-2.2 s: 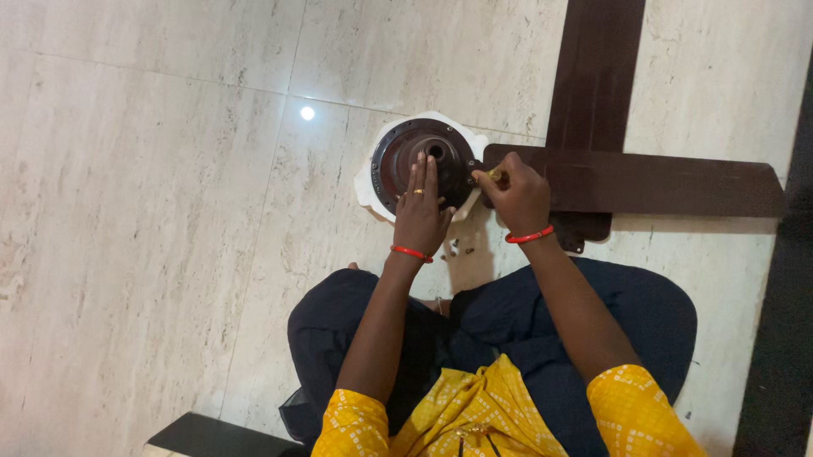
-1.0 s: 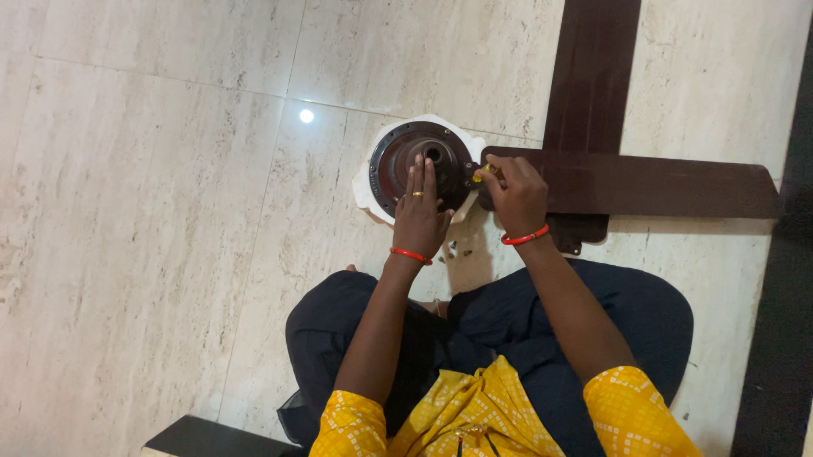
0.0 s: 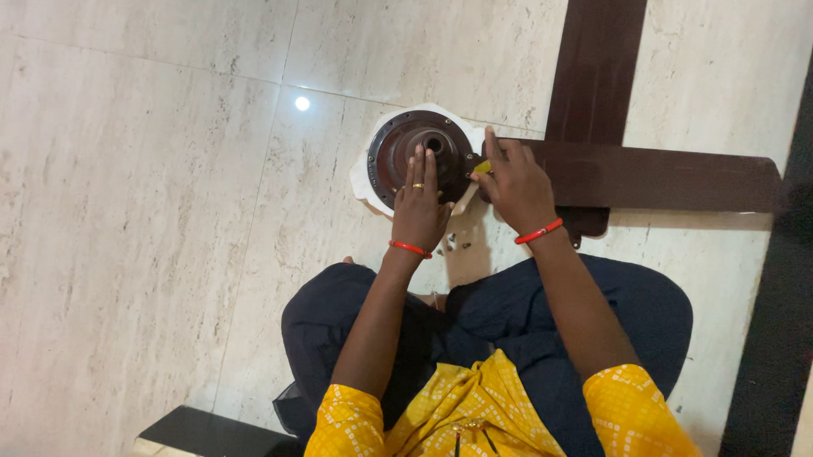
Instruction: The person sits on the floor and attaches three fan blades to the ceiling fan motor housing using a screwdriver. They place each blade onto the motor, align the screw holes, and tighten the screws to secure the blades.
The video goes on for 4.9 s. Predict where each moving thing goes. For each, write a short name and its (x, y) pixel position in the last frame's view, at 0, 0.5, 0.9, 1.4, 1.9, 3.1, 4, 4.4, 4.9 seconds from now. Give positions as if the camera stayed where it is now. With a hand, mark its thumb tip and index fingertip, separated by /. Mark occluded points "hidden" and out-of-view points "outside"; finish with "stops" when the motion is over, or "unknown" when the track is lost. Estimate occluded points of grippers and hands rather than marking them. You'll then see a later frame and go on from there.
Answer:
yellow-handled screwdriver: (480, 170) (486, 168) (468, 172) (475, 168) (471, 172) (480, 169) (538, 212) (540, 212) (536, 198)
brown fan motor housing: (420, 160) (420, 160) (420, 160) (420, 160) (420, 160) (420, 160) (429, 149) stops
white foam base: (417, 165) (417, 165) (417, 165) (417, 165) (417, 165) (417, 165) (417, 165) (417, 165) (432, 157)
brown fan blade: (630, 178) (630, 178) (630, 178) (630, 178) (630, 178) (630, 178) (647, 167) (646, 151) (646, 105)
left hand: (452, 205)/(426, 151) (454, 206)/(428, 151) (455, 205)/(429, 151) (452, 205)/(426, 151) (456, 205)/(428, 150) (452, 201)/(428, 147) (419, 183)/(369, 139) (416, 185)/(358, 132) (432, 186)/(367, 153)
right hand: (474, 177)/(489, 132) (479, 165)/(495, 155) (474, 174)/(459, 153) (470, 172)/(476, 154) (474, 175)/(473, 161) (479, 173)/(484, 159) (546, 184)/(534, 182) (553, 186)/(542, 177) (547, 174)/(549, 157)

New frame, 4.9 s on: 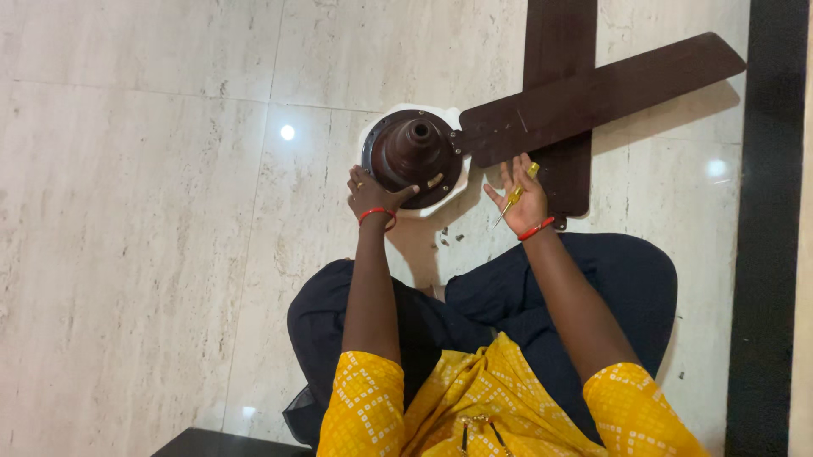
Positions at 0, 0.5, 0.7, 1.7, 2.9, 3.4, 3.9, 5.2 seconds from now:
yellow-handled screwdriver: (516, 194) (468, 215) (464, 215) (459, 200) (469, 194) (455, 211) (466, 203) (450, 212)
white foam base: (414, 161) (411, 162) (410, 160) (414, 156) (408, 161) (409, 167) (411, 164) (403, 174)
brown fan blade: (600, 98) (599, 96) (600, 91) (518, 21) outside (433, 6) outside (345, 6)
left hand: (417, 192)/(354, 167) (398, 174)/(349, 149) (397, 174)/(346, 150) (371, 155)/(348, 139) (370, 172)/(349, 163) (365, 154)/(359, 137) (361, 155)/(361, 144) (352, 149)/(344, 143)
right hand: (522, 170)/(523, 156) (461, 203)/(459, 186) (455, 203)/(456, 182) (447, 195)/(451, 181) (455, 191)/(453, 185) (445, 213)/(442, 207) (454, 200)/(451, 195) (434, 213)/(453, 188)

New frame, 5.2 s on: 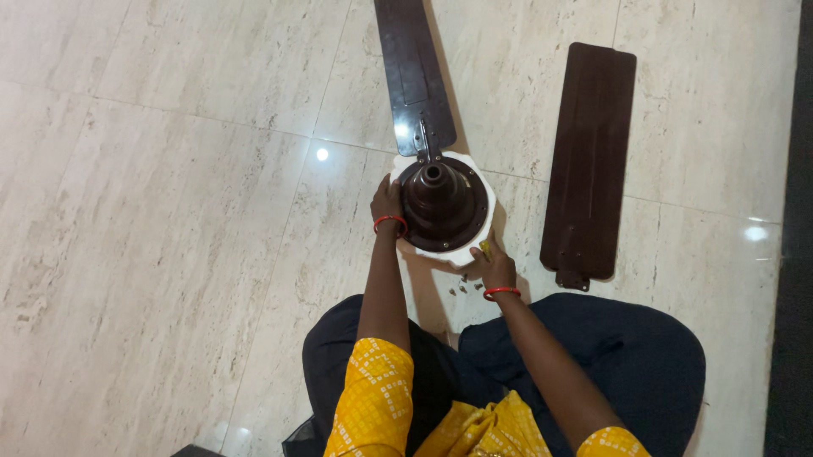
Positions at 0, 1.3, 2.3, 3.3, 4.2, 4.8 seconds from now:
yellow-handled screwdriver: (485, 250) (493, 240) (619, 182) (615, 203) (620, 189) (636, 208)
white foam base: (441, 208) (426, 201) (437, 189) (433, 205) stops
brown fan blade: (409, 53) (332, 70) (351, 82) stops
brown fan blade: (589, 160) (589, 160) (624, 139) (614, 143) (576, 152) (652, 185)
left hand: (396, 181)/(388, 174) (376, 196)/(364, 191) (503, 224)/(491, 201) (566, 270)/(539, 231) (490, 238)/(489, 227) (441, 205)/(436, 187)
right hand: (470, 249)/(491, 227) (479, 238)/(479, 242) (611, 185)/(619, 189) (592, 200)/(604, 210) (603, 172)/(604, 172) (618, 192)/(635, 192)

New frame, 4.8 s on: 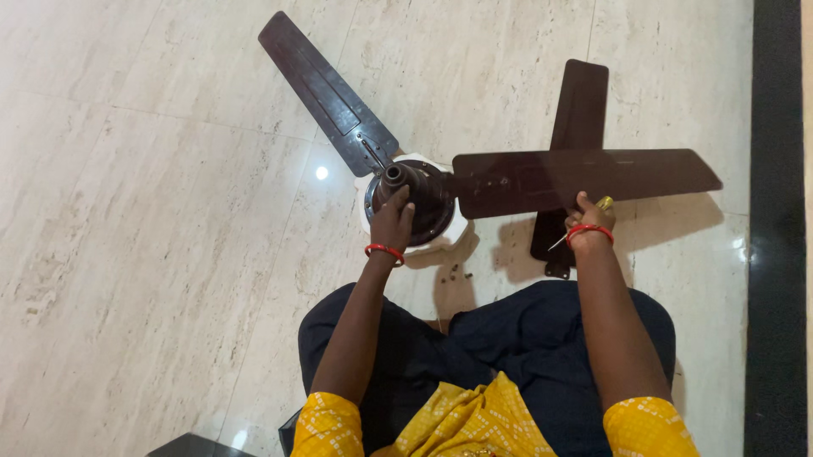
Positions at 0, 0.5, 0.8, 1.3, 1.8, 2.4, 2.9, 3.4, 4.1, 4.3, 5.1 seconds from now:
yellow-handled screwdriver: (597, 209) (593, 220) (587, 226) (603, 217) (477, 272) (483, 208) (463, 190) (450, 193) (454, 195) (453, 195) (451, 189)
brown fan blade: (584, 179) (596, 190) (580, 202) (571, 200) (575, 202) (570, 201) stops
small metal screw: hidden hidden hidden hidden (458, 278) (471, 209) (452, 196) hidden hidden hidden hidden
left hand: (410, 205)/(406, 189) (458, 237)/(459, 201) (453, 236)/(457, 209) (449, 236)/(455, 212) (450, 234)/(457, 213) (457, 235)/(454, 210) (456, 234)/(454, 210) (456, 238)/(453, 211) (460, 238)/(456, 212) (460, 235)/(456, 210) (463, 232)/(453, 212)
right hand: (579, 195)/(596, 195) (574, 207)/(601, 207) (568, 213)/(585, 215) (591, 213)/(599, 204) (470, 282)/(458, 277) (473, 213)/(474, 206) (452, 194)/(455, 187) (448, 190)/(449, 191) (453, 193)/(453, 194) (448, 195)/(452, 195) (443, 195)/(451, 192)

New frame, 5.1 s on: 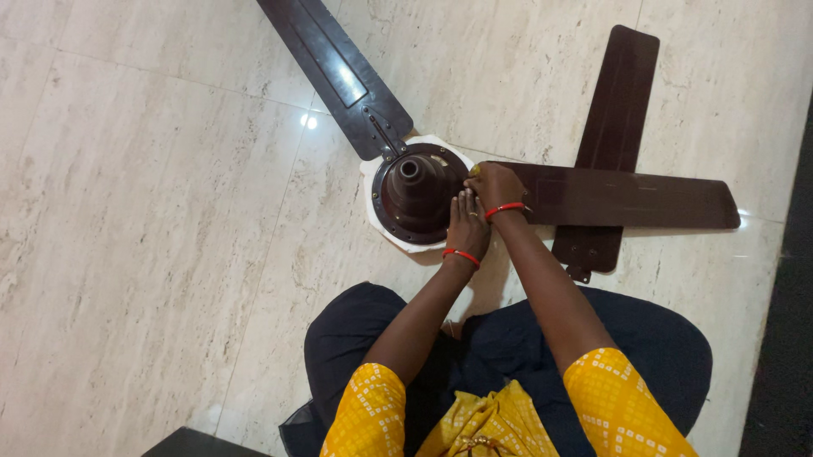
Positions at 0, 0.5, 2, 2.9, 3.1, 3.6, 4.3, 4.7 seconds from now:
yellow-handled screwdriver: (476, 173) (522, 182) (493, 166) (490, 167) (487, 164) stops
right hand: (467, 178)/(476, 176) (505, 181)/(513, 184) (476, 167)/(495, 153) (488, 165)/(500, 151) (491, 163)/(493, 145) (491, 164)/(486, 141) (493, 162)/(492, 147) (491, 164)/(493, 153)

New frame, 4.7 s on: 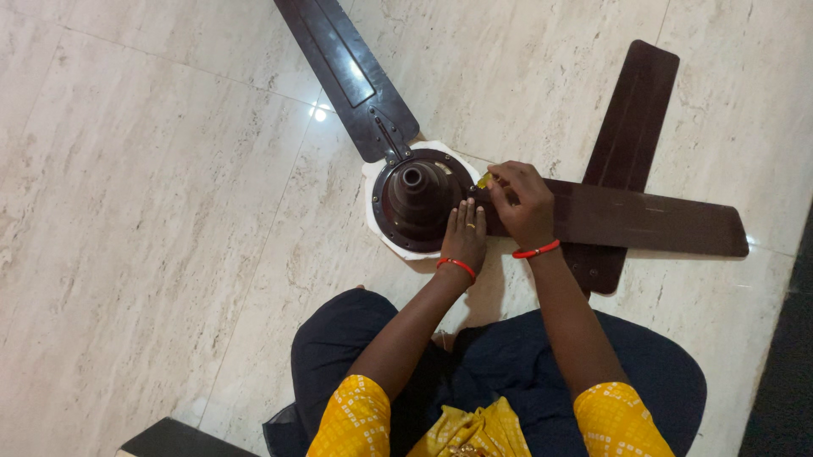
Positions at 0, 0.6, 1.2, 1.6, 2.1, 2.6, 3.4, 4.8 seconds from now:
right hand: (492, 180)/(495, 169) (496, 180)/(500, 161) (485, 183)/(489, 170) (486, 182)/(488, 169) (482, 184)/(497, 175) (490, 182)/(489, 165) (491, 176)/(489, 153) (484, 177)/(500, 176)

